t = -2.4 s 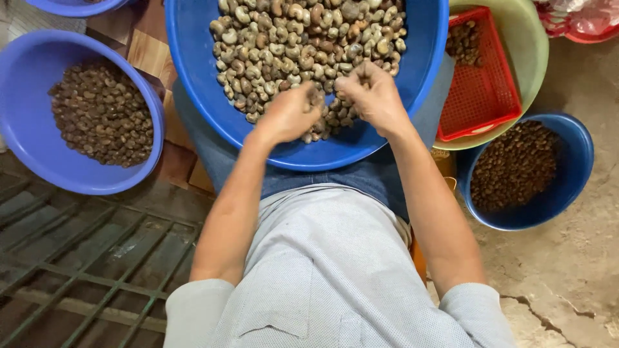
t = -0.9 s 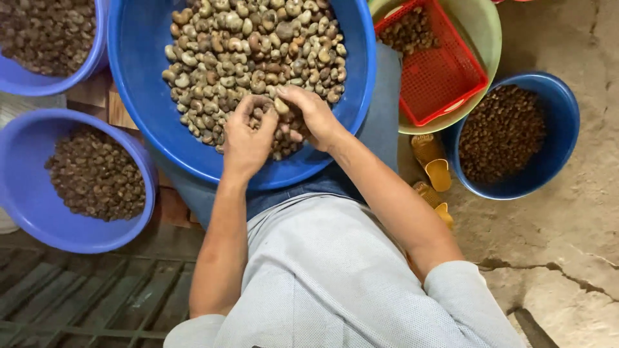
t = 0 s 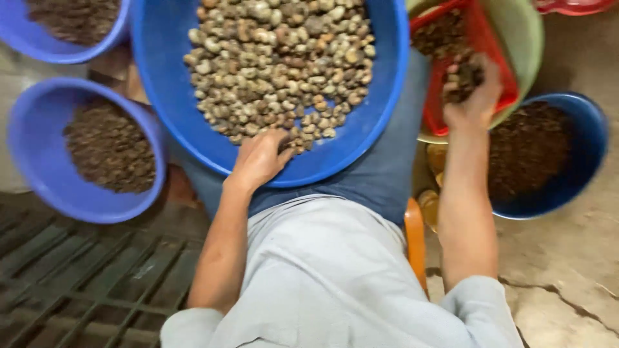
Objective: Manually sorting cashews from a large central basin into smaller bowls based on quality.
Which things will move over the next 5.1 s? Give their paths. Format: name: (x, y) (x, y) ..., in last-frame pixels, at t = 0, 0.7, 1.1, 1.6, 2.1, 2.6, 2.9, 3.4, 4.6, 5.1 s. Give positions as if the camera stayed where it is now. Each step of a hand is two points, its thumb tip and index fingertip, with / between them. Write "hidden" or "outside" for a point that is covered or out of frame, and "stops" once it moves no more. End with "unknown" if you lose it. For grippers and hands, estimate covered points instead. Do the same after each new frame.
handful of cashews: hidden hidden hidden hidden hidden hidden hidden (322, 119) (315, 106) (325, 107)
left hand: (288, 154)/(286, 140) (284, 146)/(286, 146) (290, 139)/(289, 139) (245, 120)/(262, 123) (288, 147)/(285, 146) (255, 136)/(263, 134) (275, 130)/(275, 129) (286, 137)/(282, 136) (292, 126)/(295, 124) (276, 133)/(286, 130)
right hand: (485, 56)/(473, 54) (442, 48)/(450, 27) (307, 124)/(306, 119) (310, 149)/(316, 142) (310, 128)/(312, 127) (302, 147)/(311, 145) (306, 151)/(314, 142) (315, 100)/(306, 107) (299, 103)/(307, 103) (305, 108)/(318, 108)

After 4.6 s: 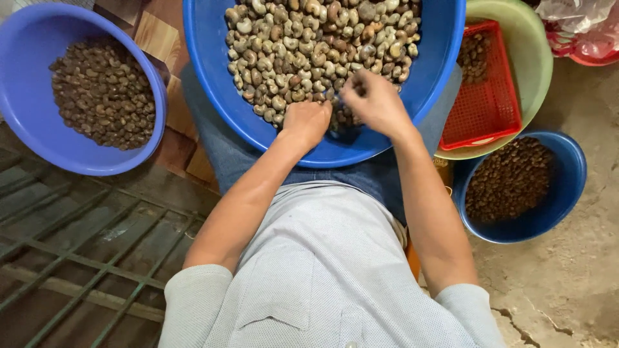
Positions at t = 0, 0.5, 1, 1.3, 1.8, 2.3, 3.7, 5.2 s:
handful of cashews: (358, 97) (371, 99) (362, 113) (364, 114) (364, 113) (396, 81) (374, 105) (382, 93)
left hand: (319, 113)/(321, 112) (329, 110)/(337, 111) (323, 118)/(316, 122) (323, 119)/(321, 124) (323, 112)/(322, 109) (325, 116)/(321, 120) (332, 120)/(328, 113) (327, 115)/(329, 109)
right hand: (345, 90)/(350, 92) (352, 95)/(362, 99) (353, 115)/(356, 113) (356, 118)/(355, 111) (354, 120)/(360, 120) (385, 58)/(382, 62) (359, 106)/(367, 104) (367, 70)/(372, 89)

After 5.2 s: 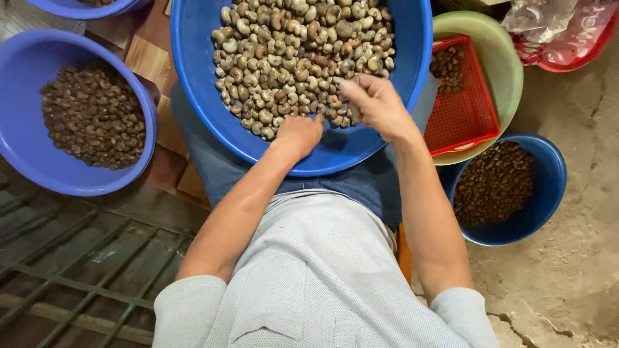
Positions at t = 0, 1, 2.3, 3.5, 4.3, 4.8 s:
handful of cashews: (358, 102) (325, 133) (320, 121) hidden hidden hidden
left hand: (312, 127)/(315, 121) (298, 99)/(299, 99) (326, 104)/(337, 97) (275, 120)/(277, 117) (284, 145)/(283, 148) (287, 122)/(292, 109)
right hand: (342, 82)/(349, 100) (318, 127)/(317, 127) (329, 85)/(306, 98) (468, 120)/(474, 132) (329, 115)/(327, 104) (298, 153)/(293, 132)

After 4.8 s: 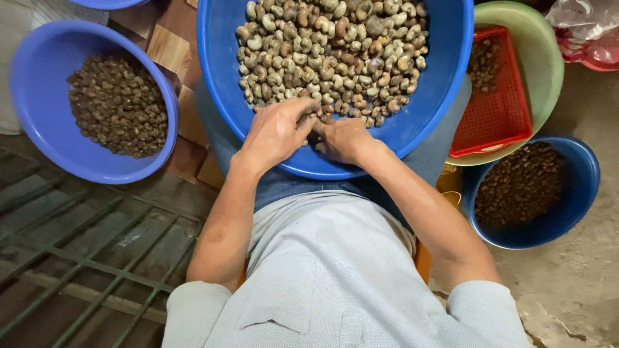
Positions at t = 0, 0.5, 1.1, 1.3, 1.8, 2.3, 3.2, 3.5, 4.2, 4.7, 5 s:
handful of cashews: hidden hidden (353, 118) (355, 118) (352, 128) (365, 109) (387, 115) (378, 118) (376, 109) (369, 120) (362, 124)
left hand: (311, 119)/(317, 105) (304, 127)/(302, 132) (315, 138)/(311, 139) (323, 132)/(319, 137) (302, 119)/(314, 110) (318, 112)/(316, 112) (349, 131)/(340, 124) (322, 97)/(328, 107) (336, 121)/(337, 120) (331, 127)/(325, 126) (330, 117)/(325, 114)
right hand: (320, 148)/(315, 127) (322, 149)/(329, 137) (338, 114)/(341, 121) (339, 104)/(345, 122) (337, 136)/(343, 121) (345, 109)/(350, 105) (383, 113)/(383, 120) (373, 120)/(373, 121) (359, 109)/(370, 109) (356, 119)/(361, 117) (355, 128)/(355, 119)

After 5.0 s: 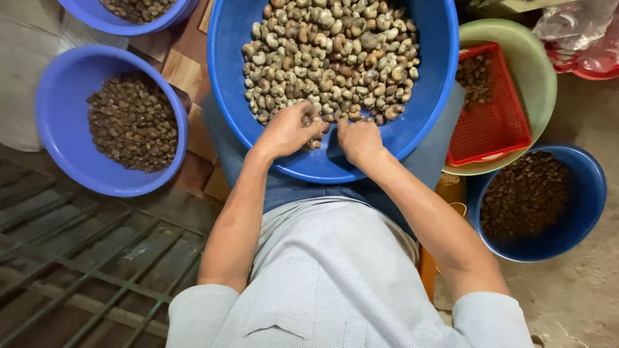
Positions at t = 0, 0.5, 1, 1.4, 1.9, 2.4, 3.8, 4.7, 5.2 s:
handful of cashews: (356, 135) (328, 127) (376, 112) (483, 109) hidden hidden hidden hidden hidden
left hand: (323, 126)/(319, 124) (327, 91)/(329, 88) (353, 84)/(359, 89) (359, 122)/(379, 102) (343, 128)/(344, 122) (336, 141)/(337, 143) (347, 149)/(330, 147) (339, 133)/(339, 134) (328, 130)/(337, 128)
right hand: (349, 139)/(349, 131) (330, 115)/(322, 114) (399, 82)/(364, 93) (511, 92)/(495, 89) (498, 97)/(493, 89) (373, 124)/(374, 119) (367, 136)/(370, 136) (368, 114)/(373, 123) (364, 126)/(362, 122)

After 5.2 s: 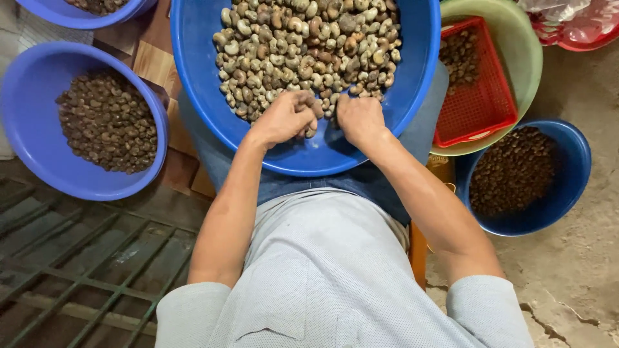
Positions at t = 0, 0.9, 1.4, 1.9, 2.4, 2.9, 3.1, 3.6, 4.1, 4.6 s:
handful of cashews: (356, 114) (366, 90) (355, 113) (369, 90) (359, 94) (389, 86) (479, 85) hidden hidden hidden
left hand: (309, 120)/(319, 117) (336, 127)/(332, 131) (309, 112)/(314, 111) (329, 109)/(328, 101) (328, 90)/(317, 90) (323, 90)/(326, 70) (283, 115)/(274, 98) (280, 127)/(270, 124) (299, 120)/(299, 100) (322, 126)/(322, 122)
right hand: (350, 111)/(348, 108) (367, 70)/(359, 69) (345, 114)/(348, 110) (362, 61)/(364, 72) (367, 59)/(348, 77) (406, 52)/(384, 66) (518, 63)/(487, 67) (491, 90)/(487, 88) (370, 77)/(384, 54) (376, 80)/(382, 60)

